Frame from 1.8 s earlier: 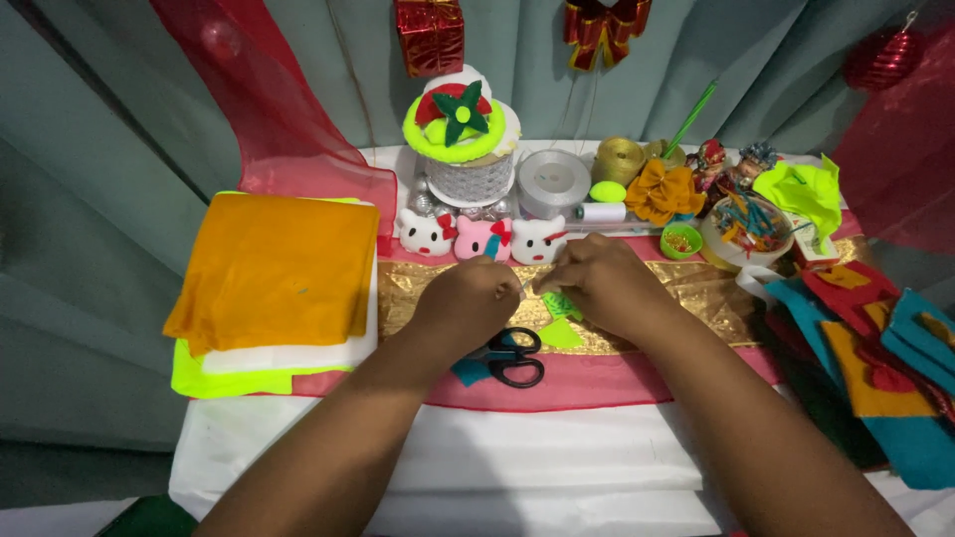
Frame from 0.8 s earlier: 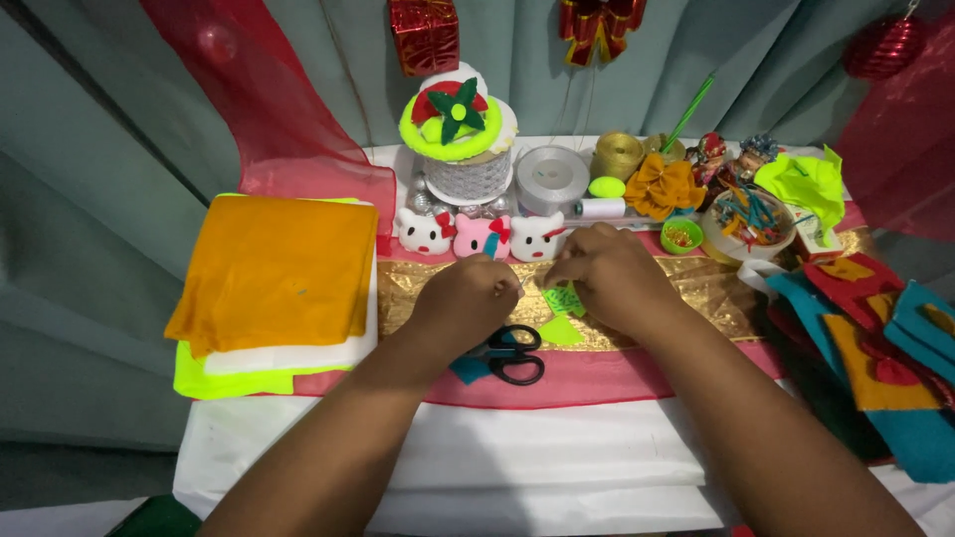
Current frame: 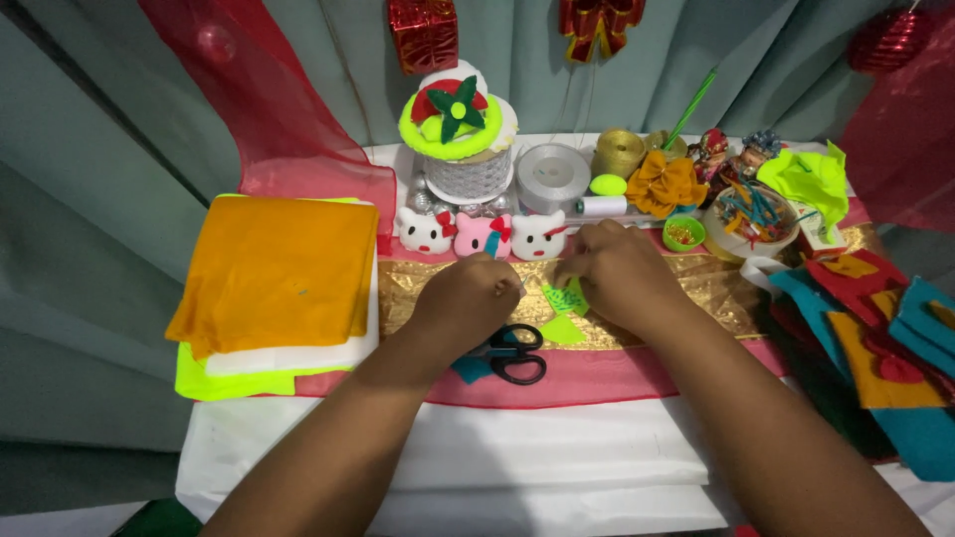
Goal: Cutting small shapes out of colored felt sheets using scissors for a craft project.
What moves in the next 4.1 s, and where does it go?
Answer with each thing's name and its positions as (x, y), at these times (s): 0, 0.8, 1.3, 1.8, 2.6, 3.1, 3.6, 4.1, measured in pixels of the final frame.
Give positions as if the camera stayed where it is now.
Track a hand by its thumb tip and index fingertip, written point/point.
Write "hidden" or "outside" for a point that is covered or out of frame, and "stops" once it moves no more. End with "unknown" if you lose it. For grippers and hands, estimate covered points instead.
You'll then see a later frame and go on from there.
left hand: (509, 289)/(504, 295) (511, 291)/(508, 298) (510, 287)/(508, 299) (510, 287)/(507, 299) (515, 293)/(511, 298) (513, 293)/(513, 299) (516, 290)/(518, 300) (521, 298)/(526, 299)
right hand: (580, 276)/(562, 279) (578, 273)/(558, 277) (580, 279)/(560, 285) (578, 274)/(562, 279) (571, 281)/(555, 286) (576, 278)/(558, 281) (569, 288)/(551, 290) (565, 290)/(548, 290)

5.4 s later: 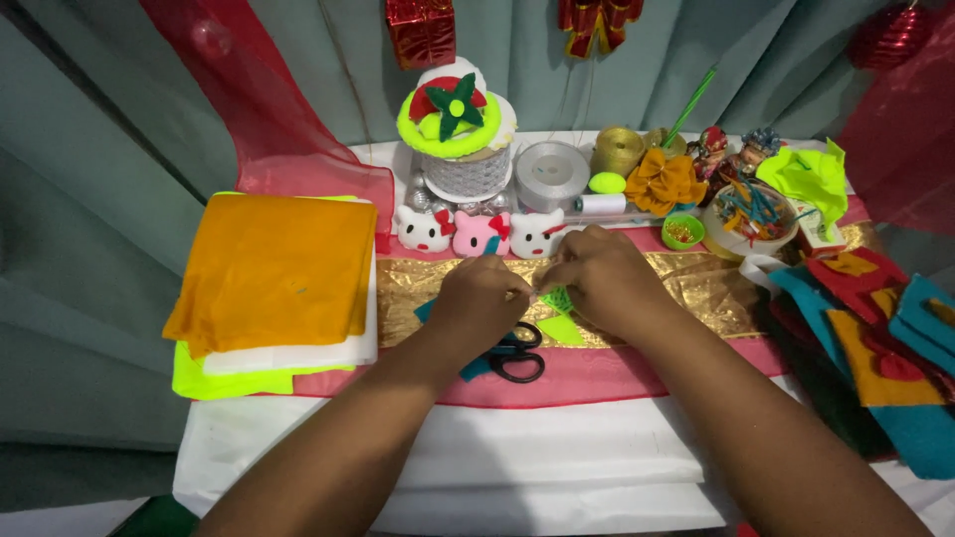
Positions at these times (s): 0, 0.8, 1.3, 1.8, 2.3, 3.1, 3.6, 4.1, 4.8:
left hand: (518, 293)/(522, 298) (517, 290)/(522, 292) (522, 286)/(528, 290) (525, 288)/(530, 291) (527, 278)/(532, 282) (535, 289)/(541, 291) stops
right hand: (566, 287)/(546, 290) (580, 264)/(560, 261) (567, 278)/(557, 269) (594, 262)/(588, 251) (581, 264)/(571, 254) (560, 282)/(548, 272) (562, 282)/(556, 278) (584, 279)/(580, 269) (581, 292)/(586, 279)

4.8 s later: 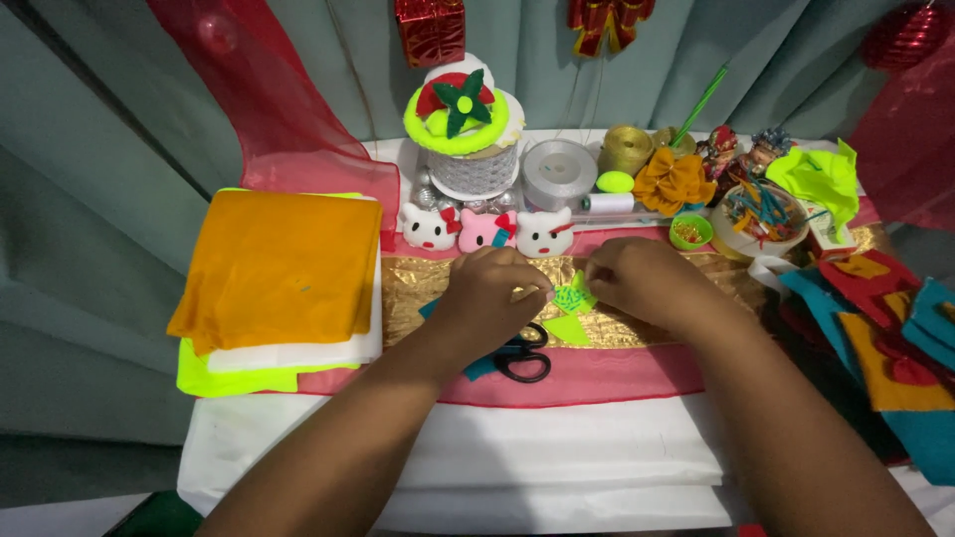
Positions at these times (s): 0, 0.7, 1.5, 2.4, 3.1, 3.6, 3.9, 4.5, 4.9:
small teal felt strip: (500, 239) (499, 239) (500, 240) (498, 239) (500, 238) (499, 237) (500, 238) (433, 250) (438, 255)
left hand: (538, 295)/(545, 295) (539, 294)/(544, 295) (539, 293)/(545, 295) (536, 293)/(542, 292) (534, 288)/(534, 288) (536, 289)/(538, 295) (541, 284)/(537, 295) (523, 268)/(519, 275) (513, 256)/(522, 278)
right hand: (587, 293)/(592, 279) (588, 295)/(595, 287) (597, 290)/(590, 287) (597, 285)/(590, 284) (588, 292)/(573, 291) (575, 276)/(564, 270) (563, 291)/(550, 278) (599, 292)/(593, 288) (601, 293)/(593, 294)

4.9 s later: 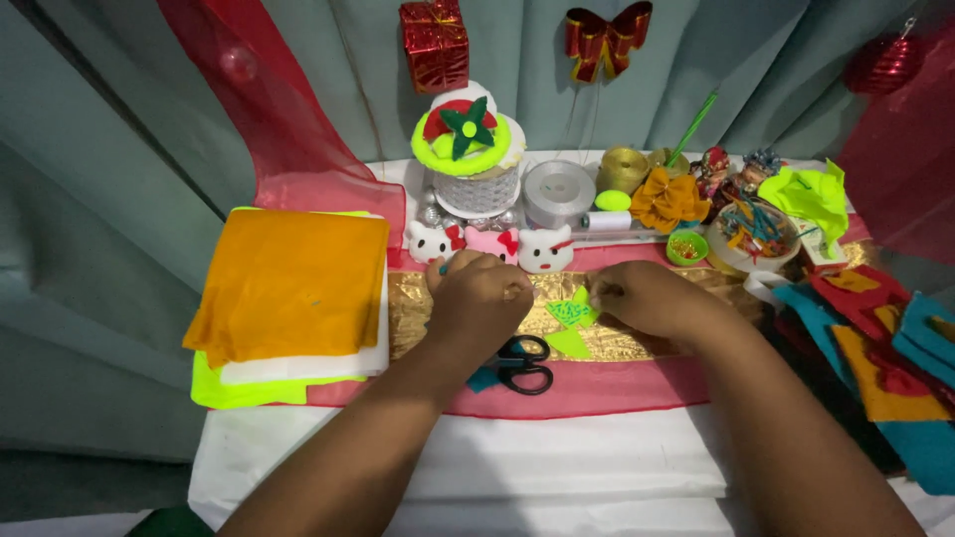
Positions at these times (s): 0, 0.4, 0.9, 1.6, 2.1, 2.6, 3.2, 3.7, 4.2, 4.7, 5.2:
lime felt wedge with teal specks: (567, 312) (565, 315) (570, 268) (550, 276) (552, 285) (552, 270) (551, 277) (545, 261) (574, 247) (655, 292) (659, 291)
small teal felt strip: (443, 270) (442, 270) (464, 274) (500, 280) (505, 282) hidden hidden (501, 279) stops
left hand: (516, 271)/(525, 292) (522, 286)/(511, 296) (520, 272)/(530, 267) (540, 265)/(531, 284) (547, 268)/(540, 275) (552, 289)/(537, 288) (555, 293)/(540, 296) (544, 273)/(527, 288) (526, 258)/(533, 256) (522, 273)/(534, 265) (490, 285)/(500, 276)
right hand: (601, 307)/(594, 308) (590, 309)/(592, 313) (605, 272)/(597, 266) (573, 273)/(566, 272) (556, 287)/(557, 287) (566, 266)/(559, 266) (558, 279)/(554, 278) (566, 275)/(563, 273) (599, 263)/(590, 263) (667, 288)/(682, 293) (641, 235)/(649, 257)

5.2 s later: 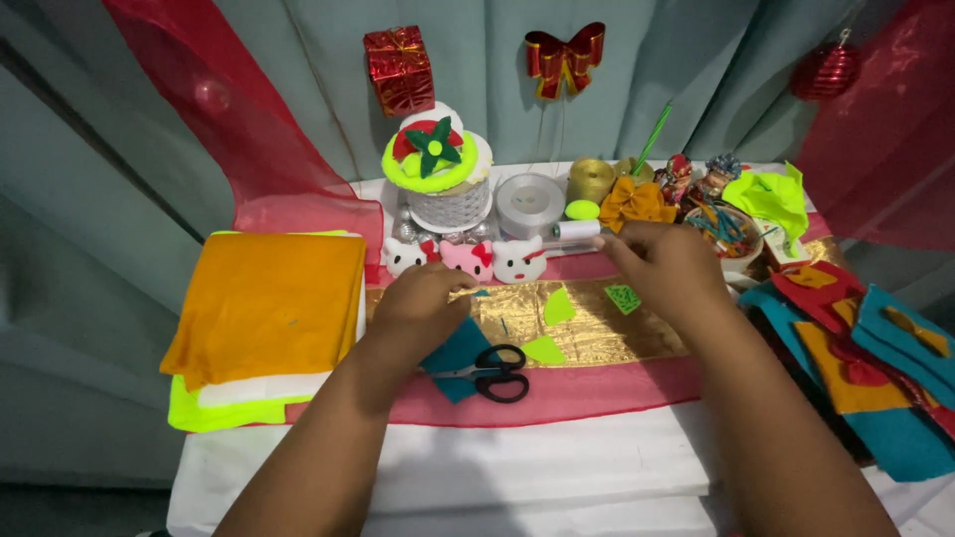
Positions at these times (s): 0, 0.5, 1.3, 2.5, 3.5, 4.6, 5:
left hand: (465, 297)/(475, 288) (475, 296)/(474, 295) (484, 280)/(495, 269) (508, 289)/(515, 288) (508, 296)/(518, 288) stops
right hand: (606, 242)/(616, 263) (544, 294)/(545, 291) (510, 311)/(505, 305) (531, 279)/(522, 271) (535, 291)/(529, 283) stops

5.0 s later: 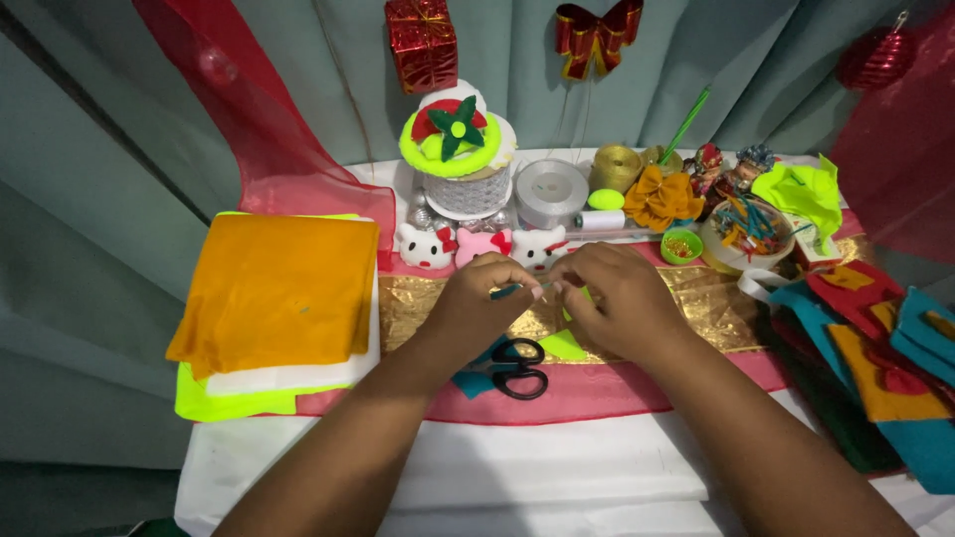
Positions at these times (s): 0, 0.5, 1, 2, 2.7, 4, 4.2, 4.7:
plain lime felt wedge: (577, 301) (577, 301) (577, 301) (577, 301) (566, 315) (561, 305) (563, 309) (554, 313)
left hand: (530, 289)/(540, 285) (530, 288)/(541, 285) (529, 285)/(539, 284) (523, 285)/(532, 283) (525, 289)/(531, 286) (528, 302)/(539, 302) (529, 306)/(546, 306) (525, 306)/(538, 303)
right hand: (560, 288)/(554, 274) (558, 290)/(556, 280) (556, 291)/(555, 280) (588, 281)/(582, 268) (573, 305)/(570, 292) (572, 303)/(573, 299) (567, 311)/(567, 309) (567, 315)/(558, 303)

